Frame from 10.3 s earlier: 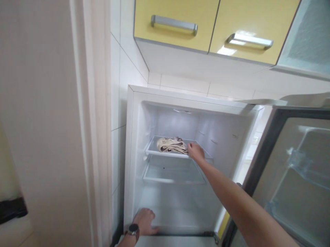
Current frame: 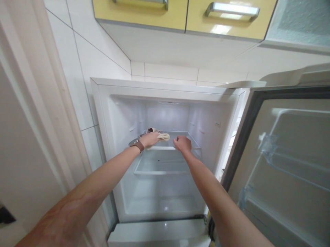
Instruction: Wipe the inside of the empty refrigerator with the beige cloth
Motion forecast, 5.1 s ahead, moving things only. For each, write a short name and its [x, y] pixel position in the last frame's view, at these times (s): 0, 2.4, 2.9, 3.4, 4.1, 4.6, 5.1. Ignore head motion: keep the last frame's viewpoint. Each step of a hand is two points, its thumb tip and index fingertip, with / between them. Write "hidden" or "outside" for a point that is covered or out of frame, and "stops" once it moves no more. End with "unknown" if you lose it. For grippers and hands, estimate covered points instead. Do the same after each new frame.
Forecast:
beige patterned cloth: [159, 136] [153, 112] [187, 115] [154, 125] [168, 122] [161, 156] outside
left hand: [164, 142]/[163, 140] [150, 142]/[151, 140] [150, 142]/[151, 141] [150, 142]/[151, 141] [150, 142]/[152, 141] [153, 144]/[153, 142] outside
right hand: [175, 139]/[177, 140] [148, 119]/[146, 116] [181, 121]/[181, 117] [153, 127]/[151, 126] [166, 122]/[165, 120] [172, 151]/[161, 147] outside

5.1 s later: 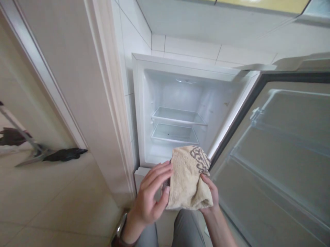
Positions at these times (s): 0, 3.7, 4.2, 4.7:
beige patterned cloth: [188, 178] [191, 214] [189, 212] [188, 209]
left hand: [168, 189]/[176, 173] [174, 186]/[181, 188] [171, 185]/[177, 189] [176, 190]/[183, 193]

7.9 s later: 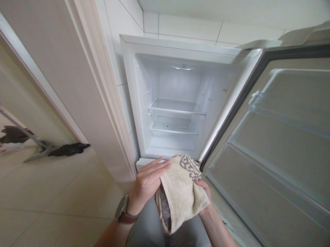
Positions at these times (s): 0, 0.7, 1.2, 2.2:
beige patterned cloth: [182, 191] [185, 190] [186, 189] [186, 180]
left hand: [163, 169]/[173, 167] [150, 162]/[156, 162] [166, 167]/[158, 182] [162, 163]/[162, 177]
right hand: [193, 181]/[187, 180] [198, 180]/[193, 177] [199, 181]/[193, 177] [196, 175]/[190, 173]

